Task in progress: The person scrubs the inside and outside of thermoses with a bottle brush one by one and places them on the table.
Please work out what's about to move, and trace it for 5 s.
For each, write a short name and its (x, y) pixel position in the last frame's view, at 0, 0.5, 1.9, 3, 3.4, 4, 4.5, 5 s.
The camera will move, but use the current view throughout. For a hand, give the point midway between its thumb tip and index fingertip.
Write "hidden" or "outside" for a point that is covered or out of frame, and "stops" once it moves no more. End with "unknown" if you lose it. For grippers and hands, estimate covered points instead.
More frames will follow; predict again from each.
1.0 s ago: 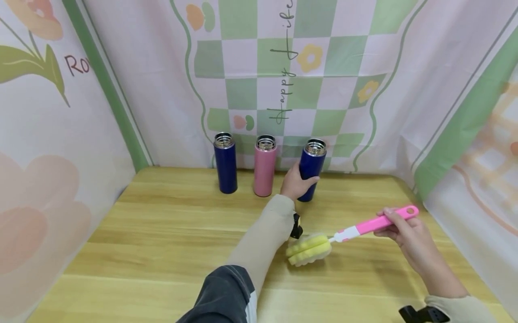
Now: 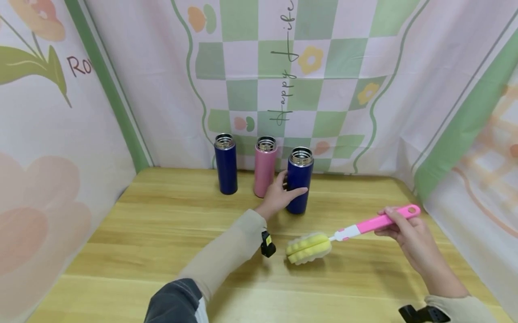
blue thermos: (299, 180) (289, 188) (261, 205) (259, 209) (260, 209) (262, 210) (264, 212) (274, 215)
bottle brush with pink handle and yellow sponge: (353, 231) (351, 229) (373, 210) (363, 206) (357, 206) (350, 209) (338, 211) (318, 216)
left hand: (308, 177) (302, 185) (272, 206) (272, 210) (274, 210) (275, 210) (277, 212) (287, 215)
right hand: (393, 213) (392, 211) (430, 198) (418, 194) (412, 197) (401, 202) (389, 204) (356, 210)

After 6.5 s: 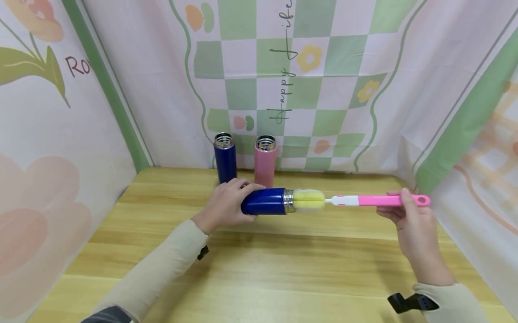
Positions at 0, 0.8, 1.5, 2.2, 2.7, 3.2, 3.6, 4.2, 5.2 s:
blue thermos: (259, 202) (251, 204) (257, 209) (264, 211) (271, 212) (264, 211) (260, 213) (254, 215) (250, 217)
bottle brush with pink handle and yellow sponge: (352, 200) (352, 200) (339, 205) (323, 208) (314, 209) (316, 206) (326, 204) (332, 204) (352, 204)
left hand: (271, 203) (264, 205) (271, 209) (279, 212) (285, 214) (277, 211) (274, 213) (269, 215) (264, 218)
right hand: (406, 193) (405, 194) (388, 199) (366, 202) (341, 202) (360, 196) (374, 193) (382, 192) (404, 190)

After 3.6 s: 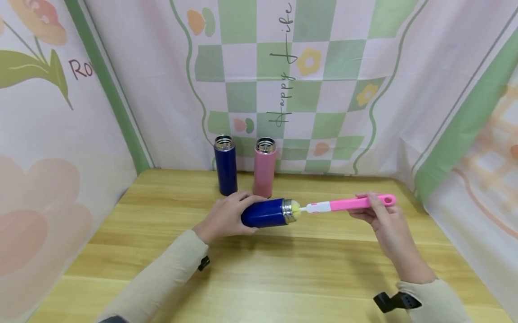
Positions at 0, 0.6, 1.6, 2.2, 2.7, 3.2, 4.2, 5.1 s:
blue thermos: (259, 214) (254, 216) (250, 219) (248, 220) (249, 220) (248, 215) (246, 211) (247, 215)
bottle brush with pink handle and yellow sponge: (325, 206) (331, 206) (351, 206) (349, 200) (342, 200) (343, 203) (342, 215) (344, 206)
left hand: (273, 215) (268, 217) (264, 220) (261, 222) (263, 221) (262, 216) (259, 212) (261, 217)
right hand: (372, 196) (380, 195) (402, 193) (401, 192) (391, 193) (392, 197) (388, 201) (394, 196)

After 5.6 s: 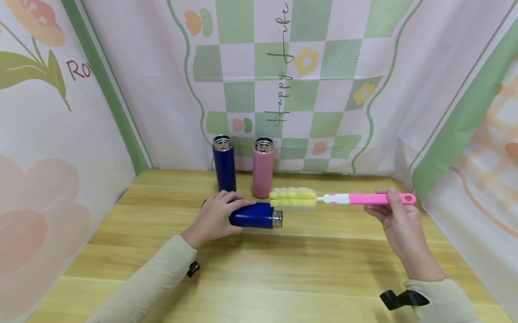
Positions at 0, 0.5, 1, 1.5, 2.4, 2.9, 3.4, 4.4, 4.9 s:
blue thermos: (246, 214) (248, 211) (249, 208) (249, 201) (248, 211) (252, 210) (251, 203) (251, 209) (251, 213)
bottle brush with pink handle and yellow sponge: (342, 198) (342, 197) (343, 200) (343, 200) (340, 194) (336, 195) (331, 206) (332, 212) (334, 202)
left hand: (261, 216) (261, 213) (261, 208) (260, 202) (259, 197) (259, 194) (252, 186) (252, 189) (260, 199)
right hand: (392, 192) (391, 193) (392, 195) (392, 195) (391, 193) (387, 194) (380, 201) (381, 202) (384, 198)

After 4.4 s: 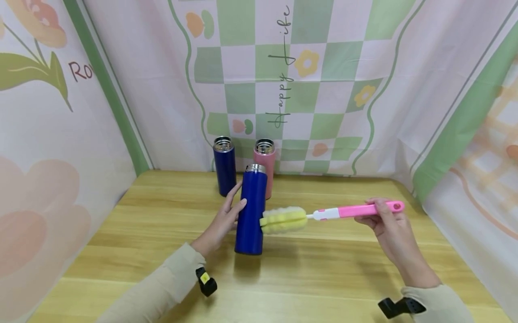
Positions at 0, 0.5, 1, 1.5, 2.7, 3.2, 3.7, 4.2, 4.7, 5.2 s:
bottle brush with pink handle and yellow sponge: (333, 214) (335, 204) (341, 198) (344, 191) (336, 224) (332, 228) (330, 229) (334, 211) (340, 195) (340, 190)
left hand: (253, 190) (261, 200) (262, 201) (263, 201) (251, 190) (250, 192) (257, 196) stops
right hand: (381, 204) (385, 199) (393, 194) (395, 193) (381, 207) (376, 208) (372, 209) (381, 200) (389, 193) (391, 191)

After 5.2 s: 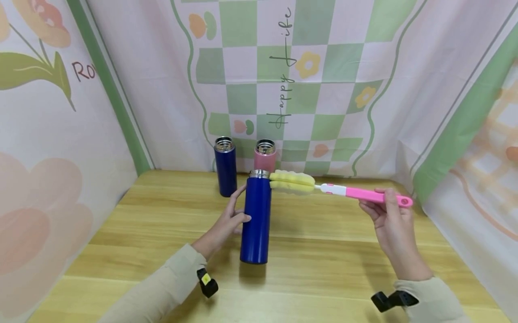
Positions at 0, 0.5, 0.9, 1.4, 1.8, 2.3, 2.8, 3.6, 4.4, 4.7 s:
blue thermos: (257, 217) (253, 217) (252, 213) (249, 208) (246, 208) (249, 212) (253, 215) stops
bottle brush with pink handle and yellow sponge: (340, 190) (335, 195) (333, 203) (330, 218) (331, 231) (331, 222) (332, 204) (334, 195) (333, 192) (330, 199)
left hand: (259, 199) (260, 199) (259, 196) (253, 192) (249, 192) (251, 196) (252, 198) stops
right hand: (391, 191) (385, 193) (381, 198) (376, 207) (375, 214) (376, 209) (379, 198) (382, 192) (381, 190) (378, 193)

